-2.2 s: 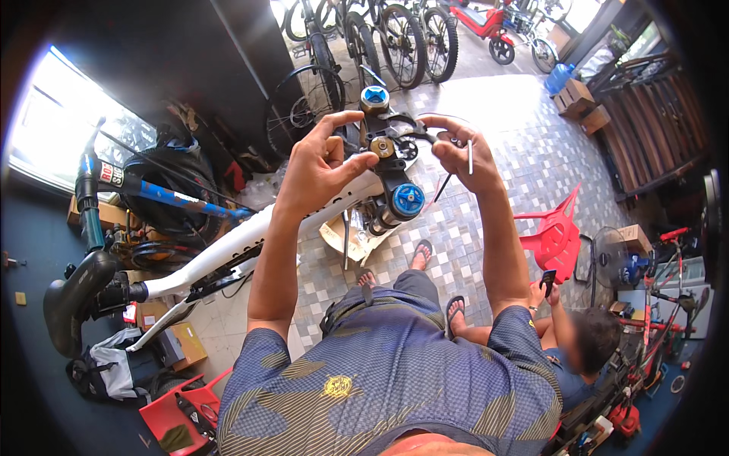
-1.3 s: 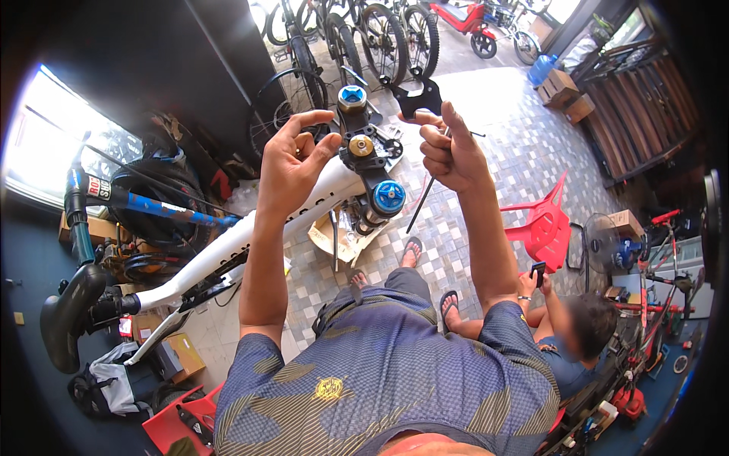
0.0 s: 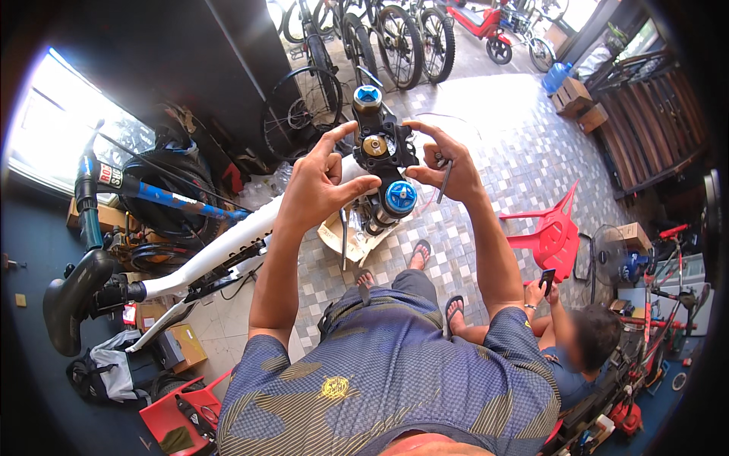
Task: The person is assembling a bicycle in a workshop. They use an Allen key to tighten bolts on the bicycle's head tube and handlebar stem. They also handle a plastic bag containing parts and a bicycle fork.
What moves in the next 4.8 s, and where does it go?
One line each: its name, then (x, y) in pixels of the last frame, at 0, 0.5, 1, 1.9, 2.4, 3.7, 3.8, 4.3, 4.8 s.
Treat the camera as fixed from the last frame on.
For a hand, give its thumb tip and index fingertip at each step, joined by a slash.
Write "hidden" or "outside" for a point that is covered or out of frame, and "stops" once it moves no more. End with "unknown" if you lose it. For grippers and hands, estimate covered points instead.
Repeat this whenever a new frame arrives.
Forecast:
black handlebar stem: (390, 144) (390, 144) (389, 145) (471, 132) (460, 127) (444, 126) (442, 126) (443, 127) (456, 132)
long Allen key: (445, 179) (444, 175) (446, 174) (467, 178) (458, 170) (456, 166) (455, 166) (453, 167) (464, 173)
left hand: (376, 182)/(349, 127) (378, 176)/(360, 126) (377, 177)/(359, 125) (349, 125)/(388, 132) (347, 129)/(373, 131) (357, 143)/(359, 125) (357, 145)/(361, 126) (372, 176)/(396, 153) (377, 182)/(393, 168)
right hand: (405, 175)/(410, 125) (404, 173)/(405, 123) (407, 172)/(407, 124) (489, 165)/(467, 121) (478, 157)/(458, 114) (459, 154)/(446, 115) (458, 153)/(445, 115) (457, 155)/(443, 115) (472, 162)/(457, 120)

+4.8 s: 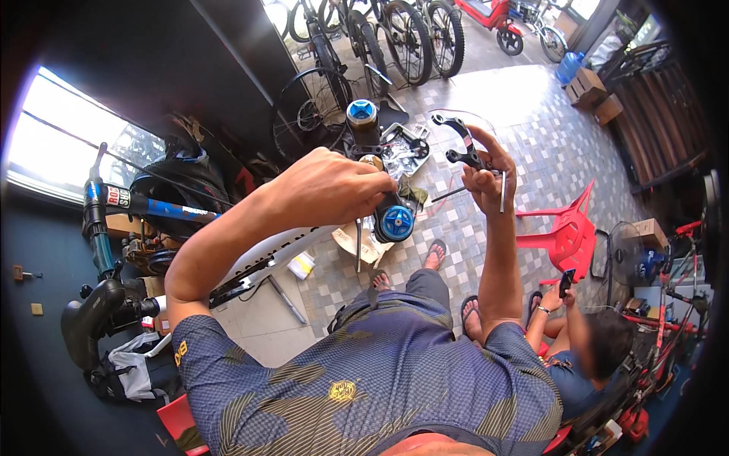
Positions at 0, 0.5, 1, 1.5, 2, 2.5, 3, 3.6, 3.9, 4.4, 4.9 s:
black handlebar stem: (461, 142) (458, 144) (455, 148) (457, 146) (438, 150) (434, 151) (416, 155) (388, 161) stops
long Allen key: (469, 187) (468, 191) (466, 193) (467, 192) (469, 190) (468, 189) (470, 195) (447, 193) (448, 191) (450, 192) (456, 188)
left hand: (377, 201)/(394, 186) (362, 210)/(392, 199) (372, 212)/(392, 194) (382, 208)/(373, 186) (379, 203)/(369, 187) (377, 199)/(371, 189) (372, 199)/(370, 183) (378, 206)/(345, 132) (379, 206)/(346, 140) (381, 202)/(351, 143) (374, 193)/(346, 142)
right hand: (478, 178)/(463, 128) (477, 180)/(460, 130) (474, 185)/(459, 132) (476, 183)/(459, 129) (453, 186)/(453, 130) (445, 186)/(448, 131) (427, 188)/(430, 134) (405, 190)/(407, 138) (404, 190)/(406, 137) (408, 192)/(408, 136) (410, 188)/(411, 132)

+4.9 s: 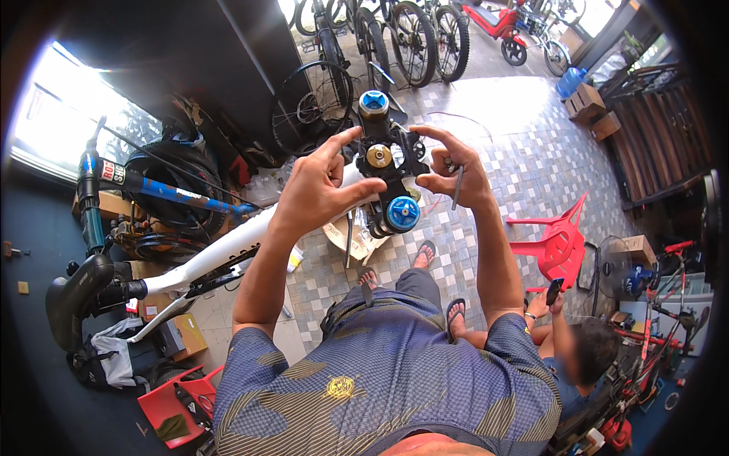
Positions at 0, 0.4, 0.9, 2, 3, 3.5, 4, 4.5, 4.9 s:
black handlebar stem: (396, 153) (412, 147) (412, 150) (396, 154) stops
left hand: (378, 184)/(354, 132) (359, 153)/(361, 129) (360, 153)/(361, 134) (387, 194)/(368, 131) (383, 192)/(370, 134) (391, 196)/(379, 143) (391, 192)/(388, 154) (389, 191)/(368, 170) (385, 191)/(367, 174)

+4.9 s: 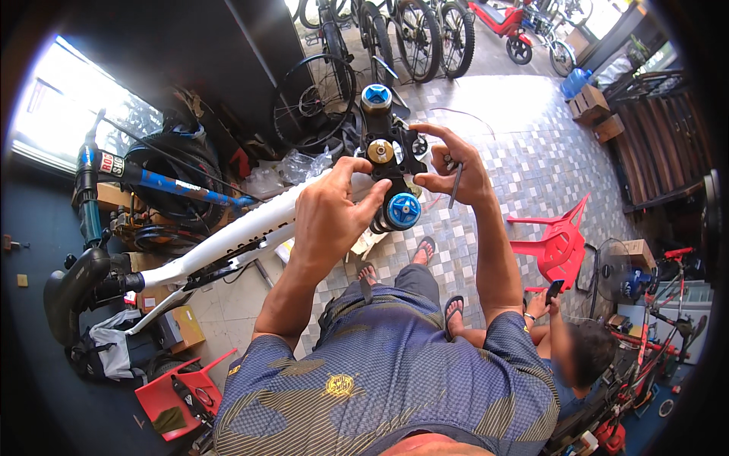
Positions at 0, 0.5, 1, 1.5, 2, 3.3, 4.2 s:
long Allen key: (456, 185) (456, 184) (456, 183) (457, 183) (458, 182) (441, 252) (445, 233)
left hand: (385, 186)/(368, 168) (387, 184)/(369, 168) (389, 191)/(365, 166) (383, 192)/(358, 120) (384, 185)/(370, 130) stops

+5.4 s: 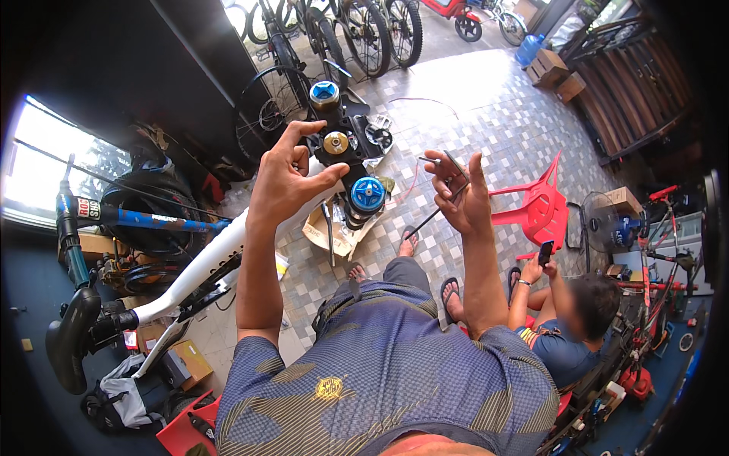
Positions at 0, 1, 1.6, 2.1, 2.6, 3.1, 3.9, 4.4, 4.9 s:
black handlebar stem: (358, 139) (359, 145) (358, 139) (360, 138) (358, 139) (399, 124) (435, 201) (432, 196) (428, 176)
long Allen key: (437, 211) (436, 192) (419, 176) (394, 176) (389, 176) (408, 173) (461, 214) (462, 192) (448, 230)
handful of steel bolts: hidden hidden hidden hidden hidden hidden (408, 237) (409, 233) (410, 218)
left hand: (342, 170)/(322, 129) (344, 177)/(325, 135) (347, 170)/(322, 130) (347, 171)/(325, 126) (346, 170)/(324, 121) (332, 155)/(317, 131) (406, 191)/(439, 200) (423, 204)/(440, 195) (417, 181)/(438, 172)
right hand: (481, 152)/(430, 153) (469, 142)/(453, 155) (422, 130)/(404, 130) (376, 120)/(371, 133) (370, 125)/(366, 133) (415, 113)/(412, 119) (439, 194)/(434, 193) (440, 193)/(448, 196) (426, 225)/(431, 210)

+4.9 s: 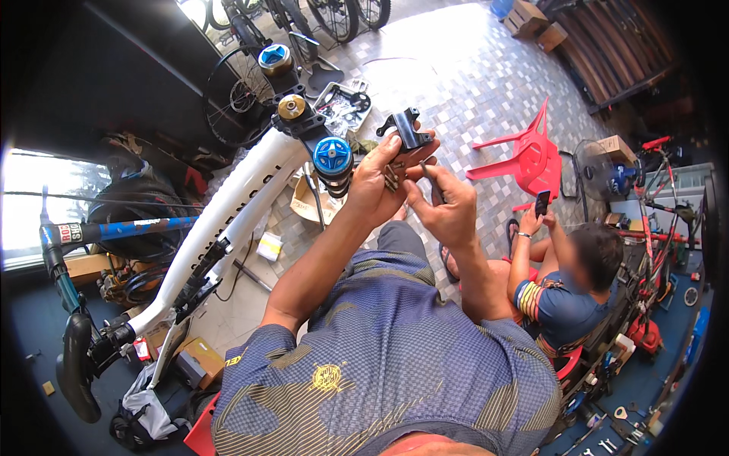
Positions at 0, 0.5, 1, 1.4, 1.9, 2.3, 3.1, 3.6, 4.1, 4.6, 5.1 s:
black handlebar stem: (404, 130) (402, 128) (399, 129) (398, 128) (402, 129) (404, 139) (409, 139) (406, 129) (404, 130) (431, 158) (431, 165)
long Allen key: (434, 186) (416, 188) (407, 181) (413, 181) (436, 176) (459, 161) (460, 147) (427, 184) (418, 183) (425, 133) (412, 132)
left hand: (393, 137)/(415, 125) (390, 137)/(412, 123) (391, 136)/(411, 123) (391, 138)/(410, 122) (393, 141)/(410, 124) (405, 153)/(412, 136) (403, 148)/(414, 138) (392, 138)/(417, 127) (397, 142)/(413, 126) (433, 167)/(438, 161) (434, 169)/(435, 165)
right hand: (409, 183)/(412, 166) (394, 192)/(401, 169) (394, 186)/(400, 167) (398, 183)/(403, 169) (418, 172)/(423, 160) (436, 155)/(442, 142) (436, 145)/(440, 131) (414, 183)/(415, 166) (407, 179)/(411, 164) (414, 139)/(416, 128) (405, 132)/(405, 116)

